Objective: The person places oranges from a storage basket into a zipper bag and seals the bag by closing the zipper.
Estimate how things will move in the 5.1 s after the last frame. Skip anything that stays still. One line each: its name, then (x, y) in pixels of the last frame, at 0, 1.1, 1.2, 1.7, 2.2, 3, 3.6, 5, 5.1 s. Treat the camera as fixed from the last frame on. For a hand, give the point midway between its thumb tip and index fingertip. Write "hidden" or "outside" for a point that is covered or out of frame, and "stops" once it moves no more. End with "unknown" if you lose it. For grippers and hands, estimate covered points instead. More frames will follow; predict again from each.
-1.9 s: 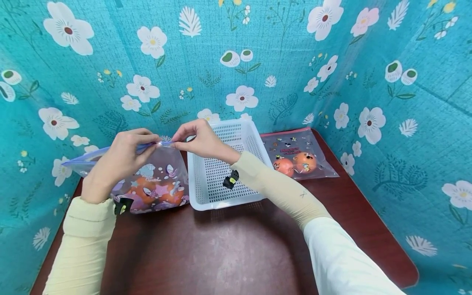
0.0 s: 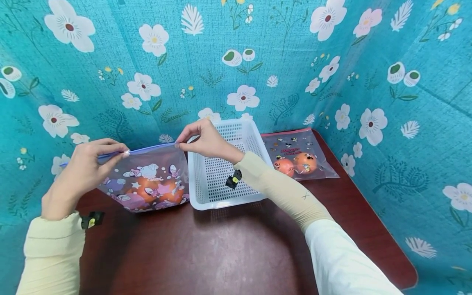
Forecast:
clear cartoon-print zipper bag with purple seal, containing oranges: (142, 178) (138, 180) (137, 180) (137, 180) (136, 181) (136, 180) (125, 184) (135, 184) (137, 182)
left hand: (130, 155) (95, 162) (93, 163) (80, 167) (68, 165) (75, 168) (45, 165) (85, 153) (87, 152)

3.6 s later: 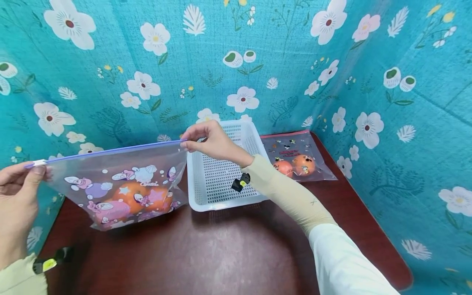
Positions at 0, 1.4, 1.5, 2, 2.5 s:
clear cartoon-print zipper bag with purple seal, containing oranges: (124, 184) (133, 184) (135, 182) (141, 178) (144, 177)
left hand: (42, 164) (83, 151) (85, 151) (93, 149) (99, 148)
right hand: (186, 144) (179, 141) (179, 139) (181, 131) (185, 132)

